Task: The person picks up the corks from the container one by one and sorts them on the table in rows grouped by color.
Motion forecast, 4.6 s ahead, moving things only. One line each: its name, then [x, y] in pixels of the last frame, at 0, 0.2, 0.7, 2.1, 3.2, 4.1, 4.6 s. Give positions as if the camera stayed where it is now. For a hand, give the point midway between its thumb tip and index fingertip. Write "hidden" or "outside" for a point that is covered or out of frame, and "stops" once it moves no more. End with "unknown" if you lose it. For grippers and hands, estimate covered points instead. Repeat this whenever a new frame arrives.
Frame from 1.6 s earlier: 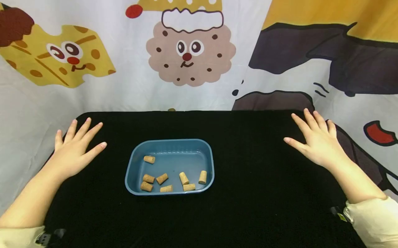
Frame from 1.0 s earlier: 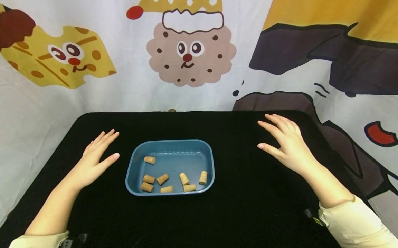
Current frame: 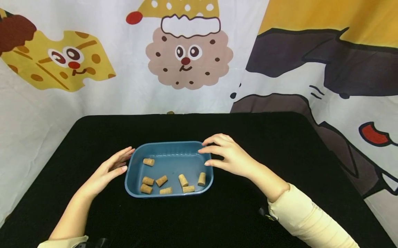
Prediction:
light tan cork: [183, 180] [183, 180] [183, 180] [181, 181] [195, 156] [226, 145] [229, 150]
right hand: [203, 160] [195, 165] [185, 174] [180, 179] [201, 159] [230, 151] [232, 157]

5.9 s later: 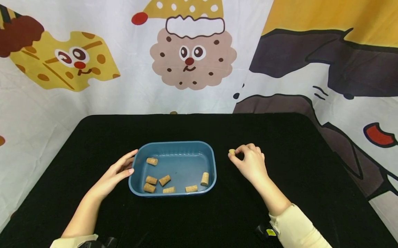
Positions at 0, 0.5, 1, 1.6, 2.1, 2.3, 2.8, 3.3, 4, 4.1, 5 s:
light tan cork: [192, 189] [192, 189] [192, 189] [192, 189] [191, 189] [190, 188] [188, 182] [195, 169] [224, 154] [226, 153] [247, 150]
right hand: [234, 155] [210, 165] [196, 180] [194, 189] [194, 191] [193, 190] [192, 184] [200, 172] [228, 159] [231, 158] [250, 156]

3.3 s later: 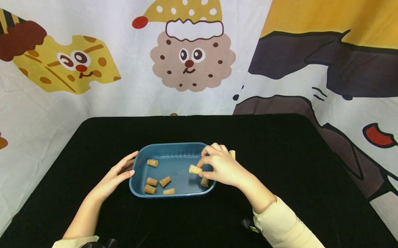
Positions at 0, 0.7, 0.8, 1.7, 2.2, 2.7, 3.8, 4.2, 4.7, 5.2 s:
light tan cork: [195, 169] [223, 155] [226, 154] [246, 151] [246, 156] stops
right hand: [200, 173] [228, 160] [231, 159] [250, 156] [250, 160] [248, 161] [245, 153] [224, 156] [205, 166] [203, 175]

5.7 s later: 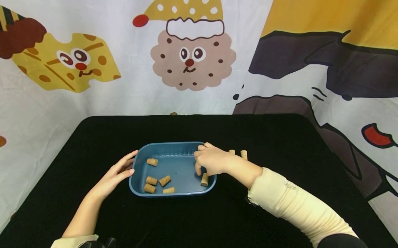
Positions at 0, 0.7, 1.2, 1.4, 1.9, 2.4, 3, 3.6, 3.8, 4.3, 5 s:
light tan cork: [205, 179] [200, 180] [196, 174] [197, 171] [201, 163] [221, 156] [247, 150] [257, 151] [256, 153] stops
right hand: [203, 177] [202, 178] [201, 175] [201, 172] [207, 167] [225, 161] [251, 156] [261, 156] [260, 158] [260, 160] [260, 161]

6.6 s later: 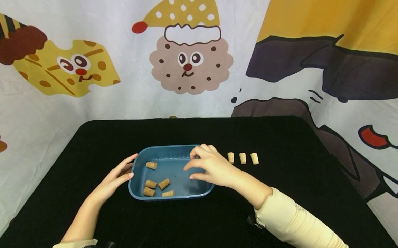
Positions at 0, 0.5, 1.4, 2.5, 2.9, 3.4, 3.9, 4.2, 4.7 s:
light tan cork: [168, 194] [168, 194] [168, 194] [171, 183] [175, 177] [191, 166] [217, 159] [230, 158] [254, 156]
right hand: [188, 175] [173, 185] [167, 195] [172, 184] [177, 179] [193, 169] [220, 163] [234, 162] [257, 159]

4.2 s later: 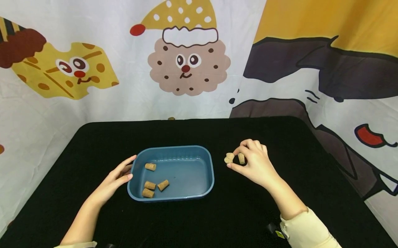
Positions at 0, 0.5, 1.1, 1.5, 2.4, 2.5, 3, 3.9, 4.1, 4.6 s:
light tan cork: [229, 158] [252, 156] [263, 156] stops
right hand: [233, 162] [255, 159] [267, 159] [269, 160] [268, 161] stops

